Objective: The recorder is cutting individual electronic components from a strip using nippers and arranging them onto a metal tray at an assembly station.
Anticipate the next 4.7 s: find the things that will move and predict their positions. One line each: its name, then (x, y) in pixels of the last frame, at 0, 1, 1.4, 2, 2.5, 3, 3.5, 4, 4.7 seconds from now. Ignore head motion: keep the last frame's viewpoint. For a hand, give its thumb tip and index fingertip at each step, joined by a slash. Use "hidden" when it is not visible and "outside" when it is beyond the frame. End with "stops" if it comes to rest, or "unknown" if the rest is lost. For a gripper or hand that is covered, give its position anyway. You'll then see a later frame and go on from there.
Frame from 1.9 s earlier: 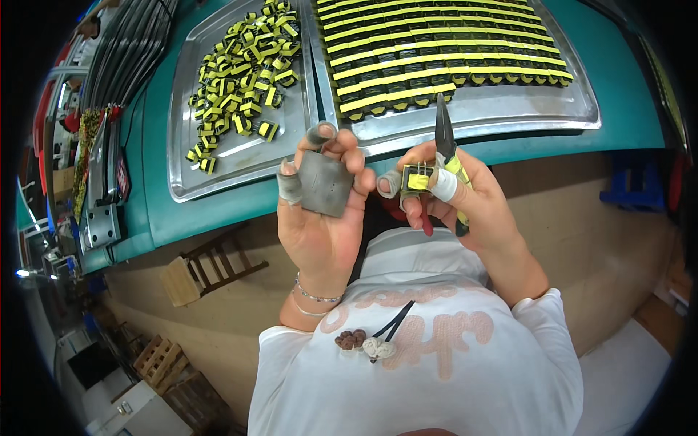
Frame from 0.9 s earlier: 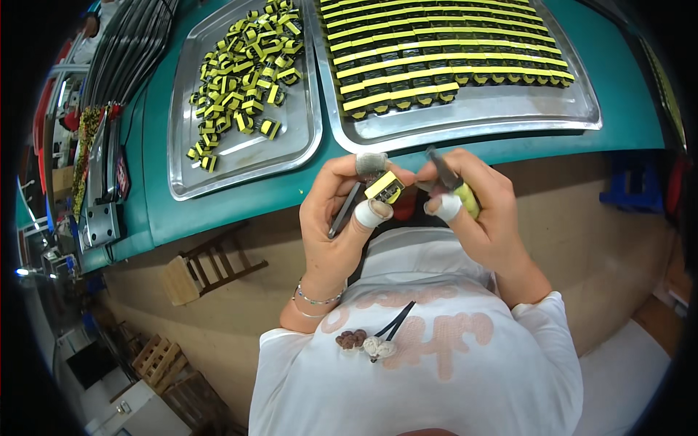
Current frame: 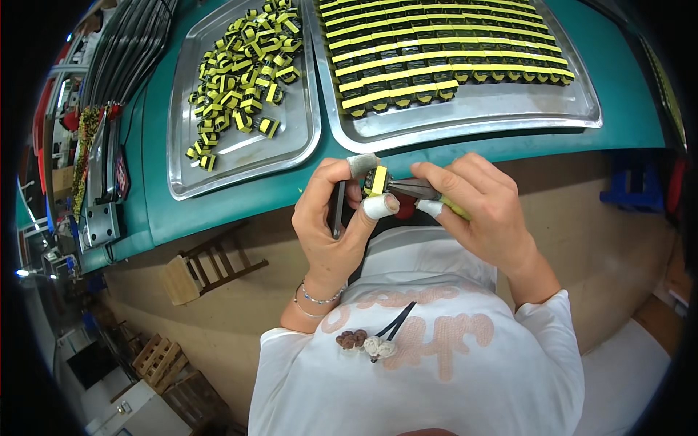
pliers with yellow-taped handles: (438, 195) (440, 193) (443, 189) (437, 192) (445, 183) (432, 165) (414, 156) (461, 155) (434, 184)
dark gray square plate: (338, 209) (335, 208) (335, 208) (336, 212) (341, 194) (344, 186) (332, 155) (373, 133) (356, 158)
yellow and black transformer component: (376, 181) (375, 180) (374, 181) (375, 183) (377, 171) (395, 175) (376, 159) (413, 141) (391, 169)
left hand: (393, 198)/(361, 166) (388, 196)/(355, 163) (388, 197)/(353, 163) (391, 199)/(358, 169) (387, 181)/(363, 144) (374, 161)/(364, 128) (283, 141)/(323, 90) (306, 115)/(365, 63) (276, 150)/(372, 79)
right hand: (447, 203)/(423, 169) (437, 202)/(426, 173) (440, 203)/(428, 170) (443, 199)/(421, 165) (431, 202)/(422, 160) (407, 197)/(394, 148) (402, 177)/(394, 134) (420, 167)/(429, 124) (430, 188)/(398, 154)

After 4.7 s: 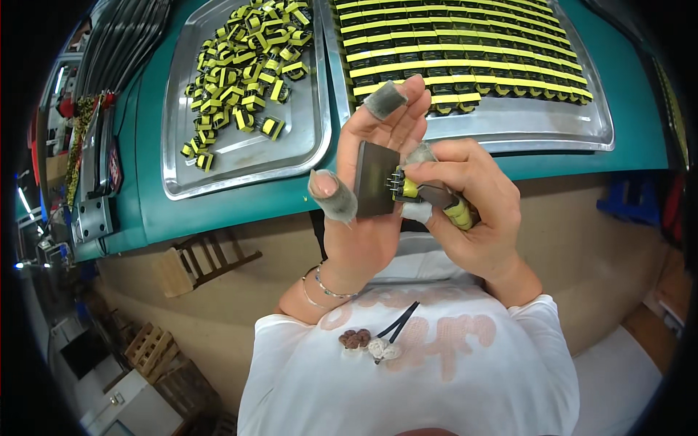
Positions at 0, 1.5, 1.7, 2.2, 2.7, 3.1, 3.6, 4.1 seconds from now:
pliers with yellow-taped handles: (449, 204) (551, 142) (525, 108) (496, 100) (538, 177) (453, 170) (448, 187) (458, 188)
dark gray square plate: (376, 179) (245, 158) (269, 150) (263, 147) (278, 173) (319, 184) (336, 192) (334, 199)
yellow and black transformer component: (406, 184) (520, 114) (508, 102) (490, 104) stops
yellow and black transformer component: (272, 128) hidden (273, 124) (279, 126) (326, 145) (374, 168) (390, 185) (384, 183)
left hand: (290, 172)/(394, 86) (266, 132)/(251, 110) (277, 140)/(270, 113) (272, 142)/(261, 110) (306, 162)/(317, 113) (346, 169)/(377, 141) (372, 184)/(394, 157) (379, 196)/(381, 153)
right hand: (443, 204)/(416, 172) (523, 139)/(530, 104) (522, 119)/(522, 90) (499, 110)/(499, 84) (511, 198)/(497, 147) (464, 188)/(454, 155) (460, 194)/(450, 172) (467, 201)/(457, 172)

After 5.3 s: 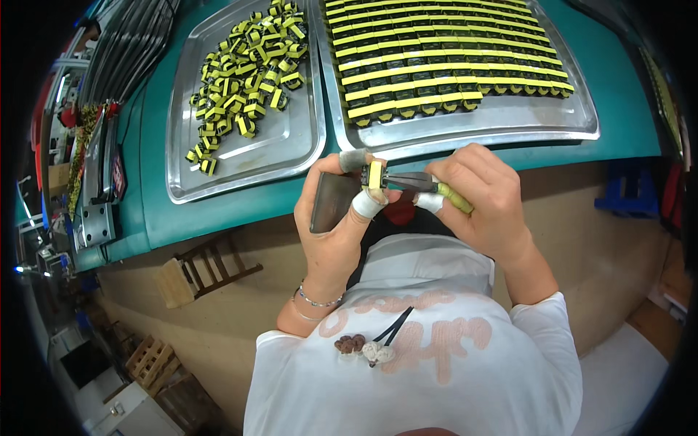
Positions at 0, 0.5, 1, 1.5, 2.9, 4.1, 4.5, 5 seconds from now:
pliers with yellow-taped handles: (438, 185) (446, 173) (432, 188) (461, 165) (451, 140) (437, 204) (434, 190) (424, 195)
dark gray square plate: (333, 202) (328, 192) (349, 208) (331, 159) (306, 123) (348, 190) (359, 185) (363, 180)
yellow and black transformer component: (375, 174) (365, 171) (396, 203) (418, 177) (399, 143) (392, 191) (388, 185) (383, 186)
left hand: (382, 189)/(362, 156) (363, 178)/(352, 149) (370, 184)/(369, 145) (293, 134)/(330, 110) (294, 111)/(321, 91) (242, 210)/(367, 87) (276, 194)/(388, 91) (280, 164)/(406, 98)
right hand: (433, 198)/(437, 172) (434, 195)/(438, 165) (409, 223)/(392, 179) (420, 205)/(419, 161) (396, 185)/(418, 132) (408, 206)/(392, 172) (405, 200)/(392, 167) (411, 206)/(386, 169)

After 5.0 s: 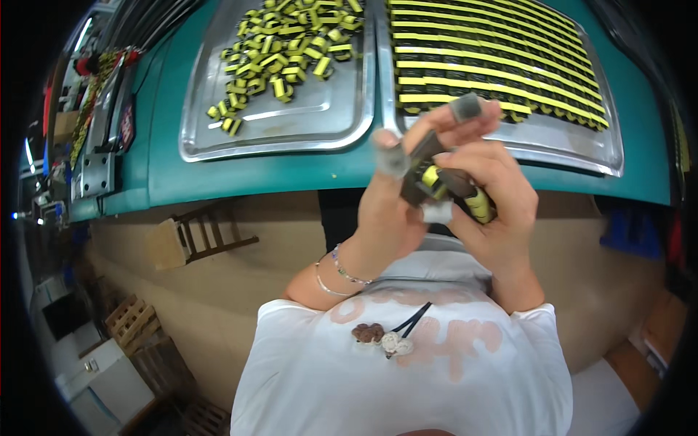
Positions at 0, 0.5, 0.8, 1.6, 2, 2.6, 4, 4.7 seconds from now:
pliers with yellow-taped handles: (469, 196) (464, 231) (590, 182) (548, 119) (556, 178) (500, 184) (491, 191) (485, 190)
dark gray square plate: (420, 169) hidden hidden (346, 129) (371, 139) (382, 155) (390, 177) (393, 181)
yellow and black transformer component: (432, 179) (438, 206) (567, 149) (536, 114) stops
yellow and black transformer component: (282, 90) (282, 90) (284, 91) (394, 123) (426, 131) (434, 149) (439, 168) (437, 163)
left hand: (343, 132)/(469, 97) (434, 149)/(454, 133) (295, 94)/(277, 77) (387, 120)/(388, 93) (408, 129)/(419, 104) (433, 156)/(435, 121) (447, 186)/(436, 143) (451, 182)/(429, 141)
right hand: (450, 205)/(442, 162) (449, 205)/(442, 186) (554, 158)/(577, 139) (550, 128)/(554, 107) (531, 184)/(539, 149) (492, 197)/(499, 171) (487, 202)/(491, 176) (481, 200)/(486, 176)

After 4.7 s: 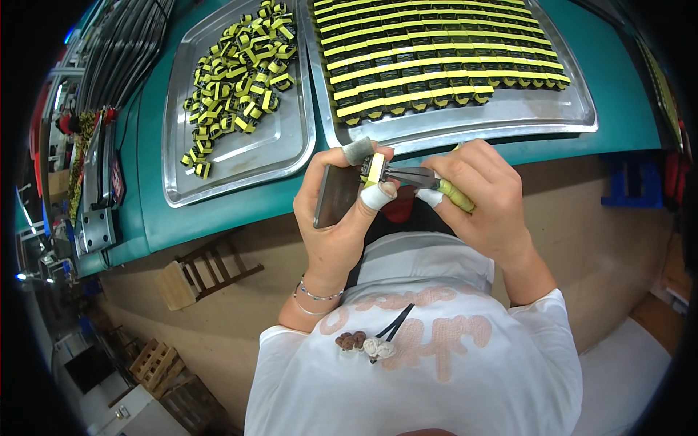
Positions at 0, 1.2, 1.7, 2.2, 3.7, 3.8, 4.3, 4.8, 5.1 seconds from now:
pliers with yellow-taped handles: (438, 182) (448, 178) (444, 183) (441, 184) (451, 165) (452, 161) (424, 196) (419, 195) (415, 203)
dark gray square plate: (336, 196) (337, 184) (337, 194) (340, 195) (326, 194) (329, 189) (345, 182) (345, 181) (355, 187)
yellow and black transformer component: (374, 169) (382, 167) (378, 168) (380, 170) (421, 186) (424, 183) (383, 182) (381, 182) (380, 190)
left hand: (392, 184)/(365, 149) (373, 175)/(378, 138) (393, 183)/(374, 149) (398, 186)/(372, 152) (350, 172)/(361, 148) (302, 168)/(339, 137) (266, 187)/(341, 99) (267, 182)/(350, 97) (281, 191)/(363, 102)
right hand: (439, 193)/(434, 169) (424, 193)/(424, 156) (443, 196)/(433, 161) (446, 195)/(432, 163) (430, 186)/(410, 167) (431, 180)/(412, 164) (392, 196)/(386, 164) (403, 197)/(384, 165) (405, 209)/(386, 175)

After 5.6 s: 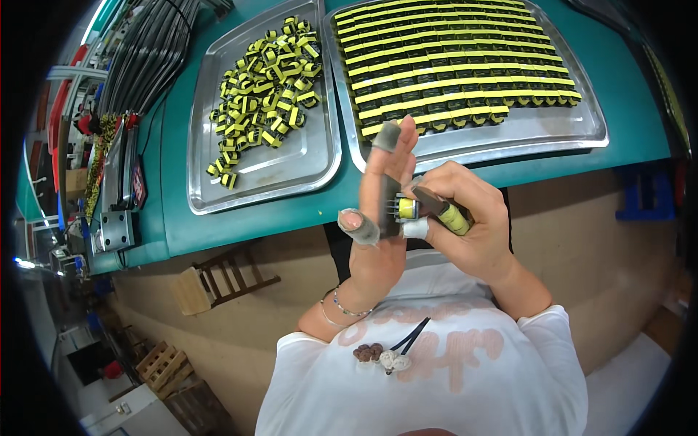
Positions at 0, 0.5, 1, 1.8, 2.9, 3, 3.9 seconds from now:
pliers with yellow-taped handles: (444, 211) (440, 217) (436, 241) (543, 120) (569, 176) (527, 192) (469, 201)
dark gray square plate: (389, 206) (386, 204) (320, 184) (261, 167) (275, 195) (315, 202) (371, 212)
yellow and black transformer component: (406, 208) (404, 213) (420, 232) (527, 115) (513, 112) stops
yellow and black transformer component: (270, 137) (270, 137) (270, 137) (278, 148) (303, 170) (354, 184) (412, 206)
left hand: (323, 212)/(388, 124) (337, 216)/(392, 126) (405, 189)/(428, 157) (274, 157)/(269, 137) (292, 195)/(286, 147) (334, 204)/(332, 154) (404, 210)/(415, 176)
right hand: (419, 222)/(416, 195) (428, 226)/(412, 199) (437, 225)/(415, 210) (547, 131)/(544, 101) (542, 177)/(537, 161) (497, 199)/(501, 176) (479, 212)/(466, 180)

